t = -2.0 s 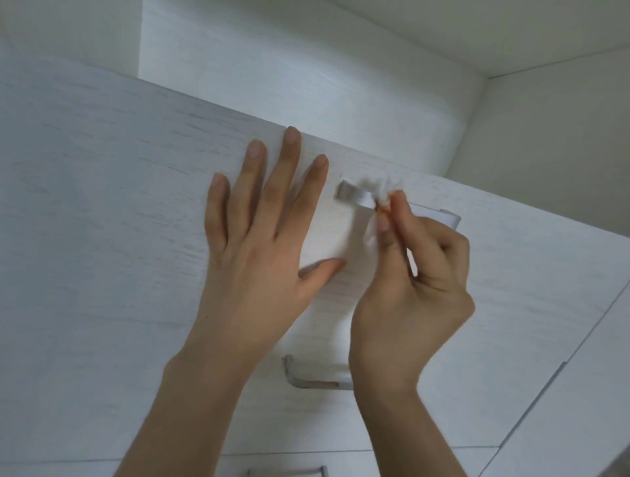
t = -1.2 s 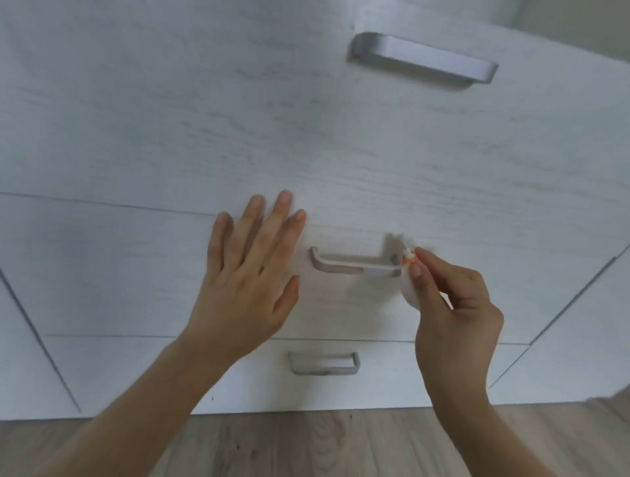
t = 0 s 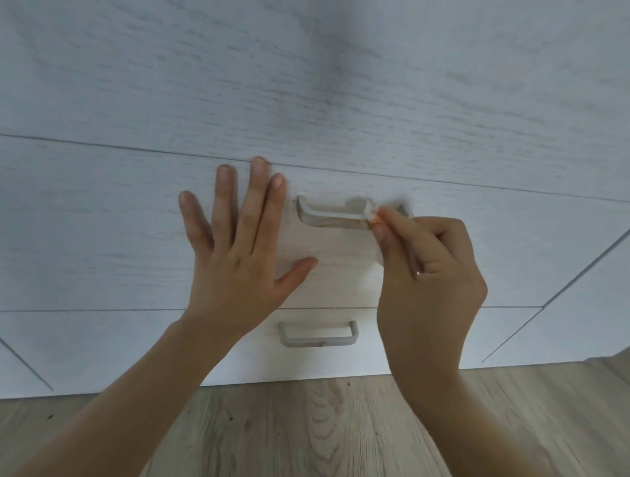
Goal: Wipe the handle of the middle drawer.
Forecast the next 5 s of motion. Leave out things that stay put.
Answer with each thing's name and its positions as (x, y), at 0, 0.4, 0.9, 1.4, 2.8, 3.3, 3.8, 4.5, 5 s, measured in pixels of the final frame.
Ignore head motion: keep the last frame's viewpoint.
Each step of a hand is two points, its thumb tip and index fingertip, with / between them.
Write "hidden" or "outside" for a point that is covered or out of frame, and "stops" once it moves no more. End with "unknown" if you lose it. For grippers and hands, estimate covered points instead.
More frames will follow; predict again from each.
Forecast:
crumpled white wet wipe: (372, 213) (404, 217) (386, 217) (404, 218) (351, 213) (352, 211) (362, 210) (290, 213) (345, 224)
left hand: (316, 243)/(269, 168) (315, 242)/(268, 167) (315, 240)/(266, 167) (316, 240)/(268, 168) (315, 242)/(271, 171) (305, 245)/(269, 171) (280, 239)/(252, 174) (263, 236)/(239, 178) (264, 237)/(240, 178)
right hand: (374, 224)/(376, 203) (406, 228)/(413, 214) (389, 231)/(401, 212) (408, 228)/(410, 211) (354, 223)/(360, 203) (353, 227)/(367, 203) (361, 223)/(378, 199) (298, 223)/(300, 214) (357, 226)/(360, 223)

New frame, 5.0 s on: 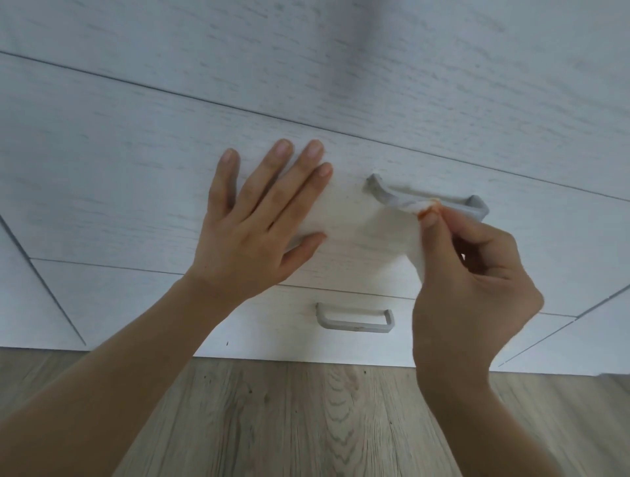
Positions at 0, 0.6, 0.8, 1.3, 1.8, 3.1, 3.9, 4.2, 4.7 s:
crumpled white wet wipe: (423, 208) (441, 287) (419, 321) (389, 320) (376, 322) (357, 321) (336, 323) (337, 317) (320, 314)
left hand: (320, 215)/(315, 150) (304, 319)/(316, 261) (303, 343)/(310, 285) (315, 335)/(312, 283) (322, 335)/(315, 287) (321, 330)/(314, 286) (317, 331)/(314, 287) (309, 329)/(309, 287) (300, 329)/(305, 289)
right hand: (436, 212)/(443, 208) (449, 275)/(452, 276) (420, 305)/(420, 306) (399, 323)/(397, 309) (378, 329)/(383, 316) (359, 332)/(364, 321) (338, 334)/(341, 331) (340, 330)/(348, 317) (323, 323)/(329, 312)

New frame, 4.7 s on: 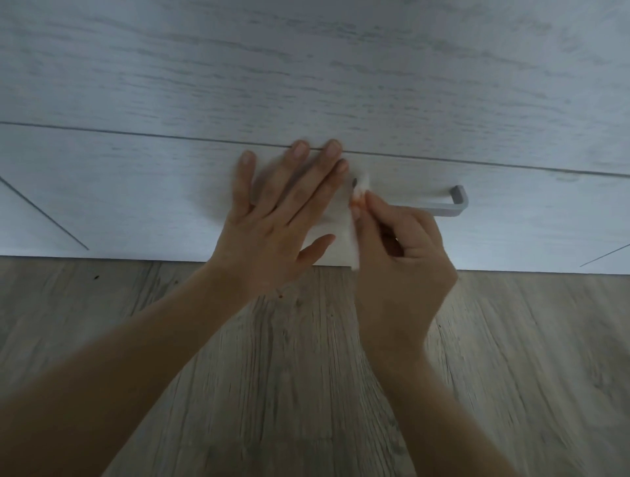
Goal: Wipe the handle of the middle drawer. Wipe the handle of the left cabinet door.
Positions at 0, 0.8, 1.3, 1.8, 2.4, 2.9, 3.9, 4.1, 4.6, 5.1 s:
crumpled white wet wipe: (359, 191) (347, 194) (442, 211) (463, 206) hidden hidden hidden hidden hidden hidden
right hand: (364, 204)/(373, 187) (350, 212)/(356, 196) (457, 211)/(468, 202) (476, 208)/(468, 191) unknown

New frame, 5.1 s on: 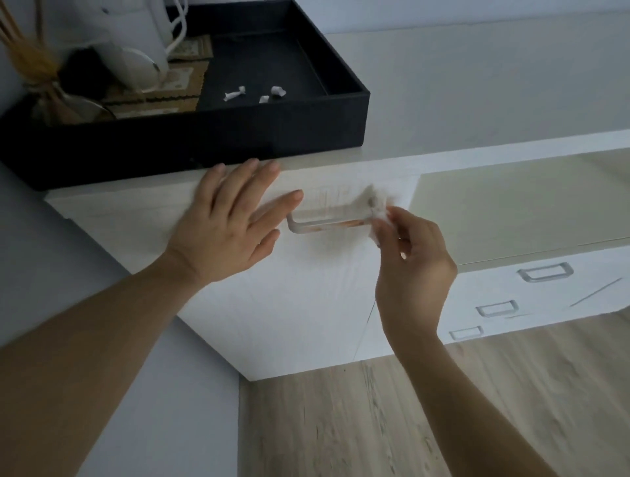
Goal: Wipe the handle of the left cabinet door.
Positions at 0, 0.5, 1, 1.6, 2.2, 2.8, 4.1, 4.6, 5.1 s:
crumpled white wet wipe: (377, 211) (383, 209) (390, 229) (386, 215) (358, 218) (366, 223) (332, 228) (327, 224) (344, 223)
right hand: (381, 219)/(384, 209) (391, 210)/(392, 204) (399, 223)/(394, 222) (384, 219)/(394, 209) (357, 226)/(360, 217) (360, 229)/(365, 218) (335, 233)/(343, 219) (335, 228)/(339, 213) (347, 228)/(351, 213)

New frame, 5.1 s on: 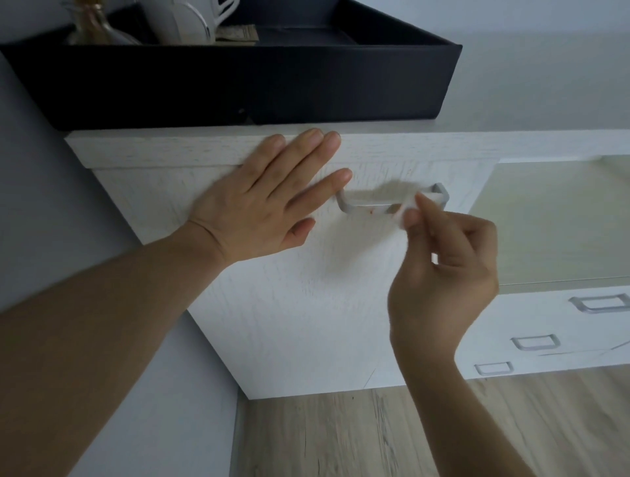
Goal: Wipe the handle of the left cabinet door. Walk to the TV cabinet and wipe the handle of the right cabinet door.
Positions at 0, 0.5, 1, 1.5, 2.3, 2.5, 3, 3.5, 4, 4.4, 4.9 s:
crumpled white wet wipe: (408, 208) (385, 209) (366, 214) (350, 217) (405, 213) (448, 208) (435, 211) (422, 191) outside hidden hidden
left hand: (314, 208)/(343, 155) (314, 207)/(343, 155) (315, 208)/(342, 155) (316, 209)/(344, 155) (314, 206)/(341, 155) (314, 205)/(341, 154) (314, 206)/(341, 153) (312, 205)/(339, 153) (331, 108)/(352, 71) unknown
right hand: (411, 214)/(417, 196) (392, 215)/(397, 197) (370, 216)/(376, 198) (353, 214)/(362, 220) (411, 206)/(422, 215) (465, 203)/(470, 206) (442, 213)/(432, 205) (432, 190)/(435, 180) outside unknown

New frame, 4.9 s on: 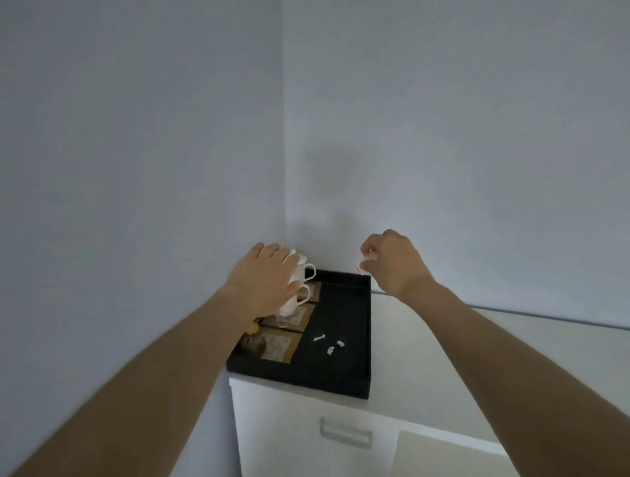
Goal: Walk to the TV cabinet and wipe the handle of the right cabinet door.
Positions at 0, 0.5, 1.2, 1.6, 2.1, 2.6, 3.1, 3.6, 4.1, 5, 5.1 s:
crumpled white wet wipe: (366, 263) (301, 341) hidden hidden hidden hidden hidden hidden hidden hidden hidden
left hand: (301, 276)/(300, 247) (242, 409)/(209, 353) unknown
right hand: (366, 257)/(363, 248) (300, 334)/(283, 317) unknown

